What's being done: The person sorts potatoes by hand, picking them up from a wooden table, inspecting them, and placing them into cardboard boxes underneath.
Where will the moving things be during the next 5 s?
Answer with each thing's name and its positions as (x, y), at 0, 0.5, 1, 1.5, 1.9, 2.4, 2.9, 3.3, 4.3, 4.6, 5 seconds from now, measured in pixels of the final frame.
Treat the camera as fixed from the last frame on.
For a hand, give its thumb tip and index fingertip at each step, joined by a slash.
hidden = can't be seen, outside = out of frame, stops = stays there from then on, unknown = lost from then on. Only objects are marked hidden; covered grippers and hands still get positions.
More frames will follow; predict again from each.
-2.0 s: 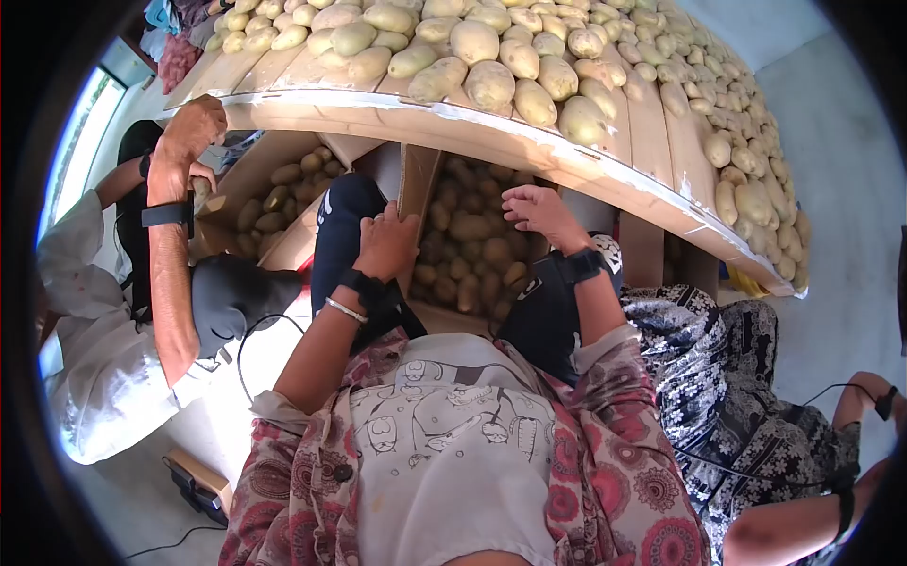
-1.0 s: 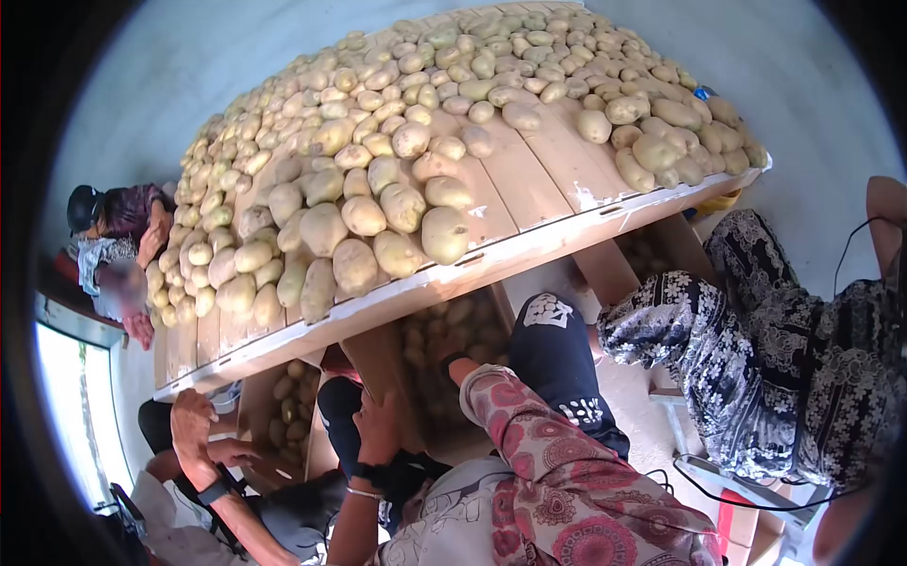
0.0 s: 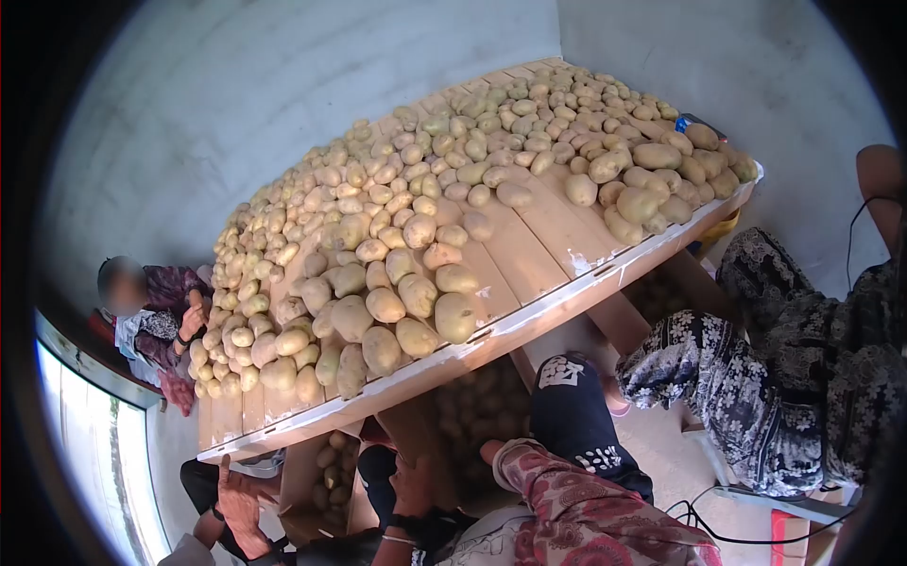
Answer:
large oval yellow potato: hidden (439, 450) (397, 467) (413, 461) (421, 441) (412, 450) (409, 454) (411, 446) (428, 454) (428, 458) (433, 450)
left hand: (427, 477)/(424, 459) (426, 483)/(419, 459) (354, 474)/(398, 452) (378, 489)/(394, 453) (394, 476)/(392, 442) (387, 478)/(378, 439) (392, 494)/(361, 442) (393, 482)/(370, 436) (377, 472)/(424, 461) (371, 464)/(427, 470) (375, 470)/(428, 472)
right hand: (450, 439)/(456, 418) (436, 454)/(436, 455) (401, 496)/(376, 445) (432, 450)/(413, 434) (446, 457)/(423, 408) (441, 463)/(417, 406) (450, 468)/(420, 427) (447, 457)/(421, 420) (442, 422)/(445, 445) (439, 432)/(442, 457) (451, 413)/(438, 448)

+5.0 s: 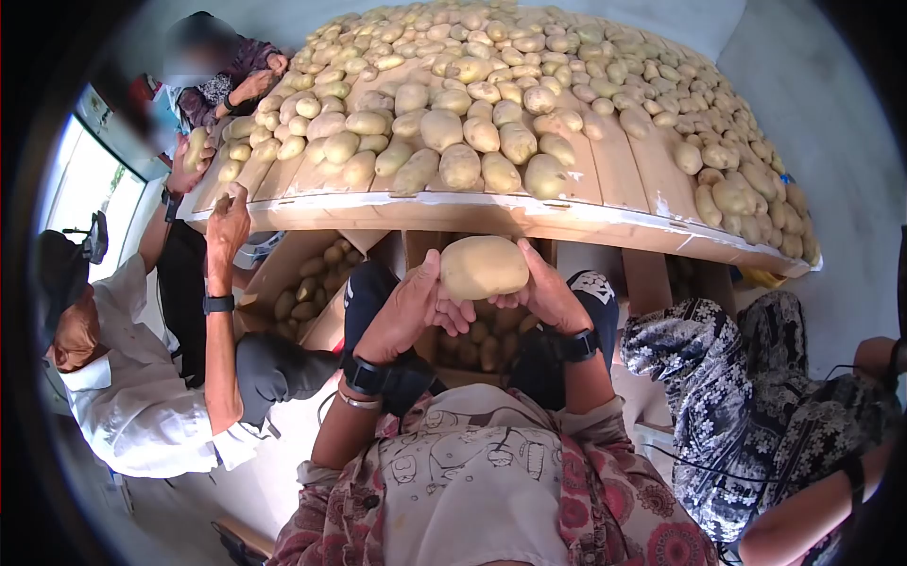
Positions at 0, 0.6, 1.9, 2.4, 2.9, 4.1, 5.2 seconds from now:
large oval yellow potato: (483, 267) (478, 263) (589, 142) stops
yellow potato with a dark spot: hidden hidden hidden hidden hidden (461, 265) (478, 282)
left hand: (429, 248)/(473, 282) (435, 240)/(464, 264) (406, 276)/(414, 272) (392, 276)/(408, 264) (384, 263)/(407, 255) (416, 259)/(434, 257) (431, 255)/(470, 265)
right hand: (526, 237)/(488, 269) (517, 245)/(490, 238) (592, 147)/(609, 139) (487, 251)/(484, 255) (495, 316)/(500, 312) (478, 242)/(455, 236) (513, 234)/(485, 249)

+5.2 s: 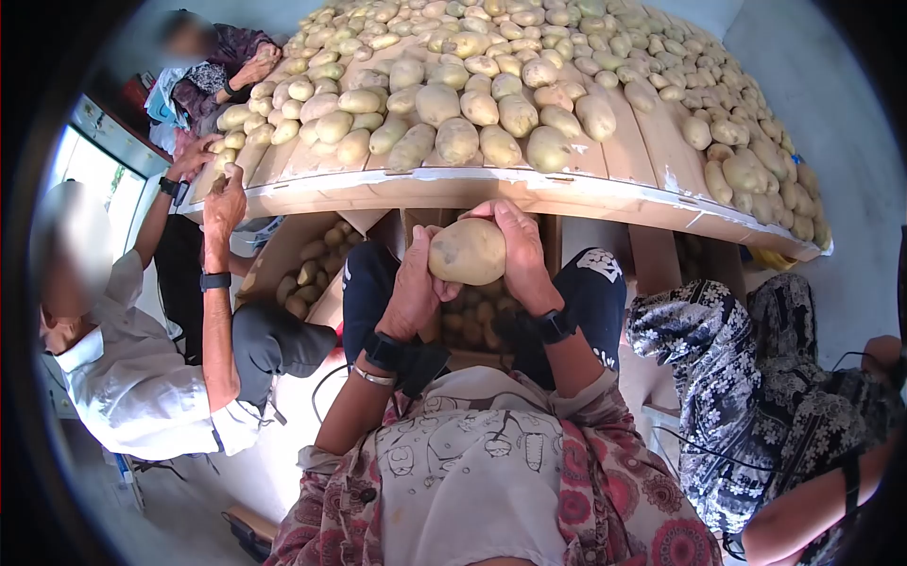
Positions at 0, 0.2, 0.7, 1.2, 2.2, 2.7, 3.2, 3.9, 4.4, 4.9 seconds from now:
yellow potato with a dark spot: (466, 252) (455, 253) (442, 247) (429, 246) (431, 246) (431, 239) (453, 255) (590, 149) stops
left hand: (417, 224)/(459, 235) (404, 224)/(444, 237) (395, 225)/(431, 232) (379, 221)/(423, 217) (388, 220)/(434, 223) (386, 229)/(416, 213) (427, 234)/(451, 212) (404, 237)/(412, 231) (394, 248)/(404, 242) (373, 247)/(398, 235)
right hand: (503, 201)/(473, 217) (497, 206)/(466, 225) (471, 222)/(456, 231) (440, 266)/(447, 212) (446, 267)/(451, 210) (479, 230)/(457, 230) (465, 267)/(452, 231) (587, 155)/(614, 132) (586, 159)/(613, 146) (479, 223)/(477, 229)

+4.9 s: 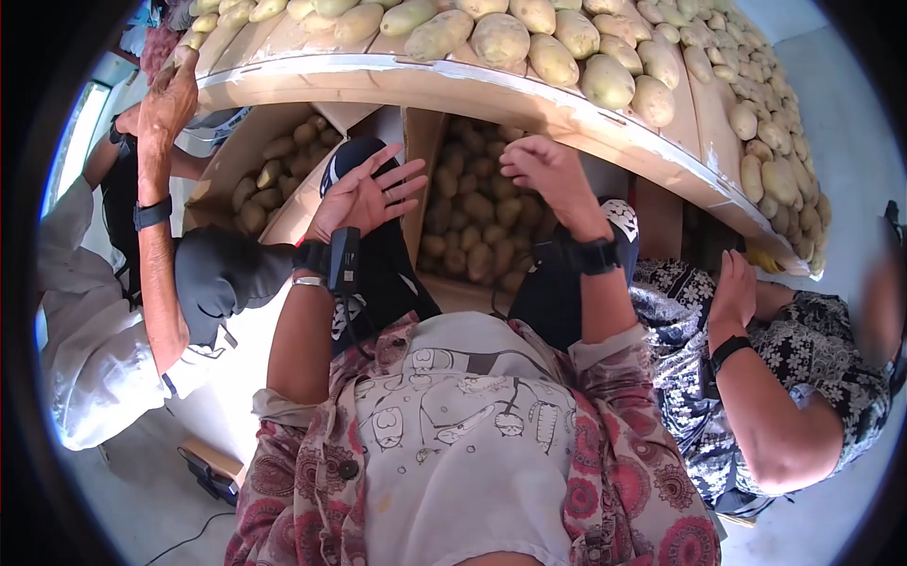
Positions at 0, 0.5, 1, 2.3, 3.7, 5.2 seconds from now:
mottled yellow potato: hidden hidden hidden (501, 168) (479, 164) (644, 29)
left hand: (367, 156)/(399, 143) (353, 145)/(393, 137) (353, 142)/(395, 132) (464, 175)/(468, 138) (436, 150)/(450, 142) (435, 151)/(444, 140)
right hand: (514, 148)/(506, 153) (466, 250)/(475, 234) (453, 254)/(459, 249) (528, 189)/(531, 134) (527, 162)/(500, 157) (642, 38)/(656, 22)

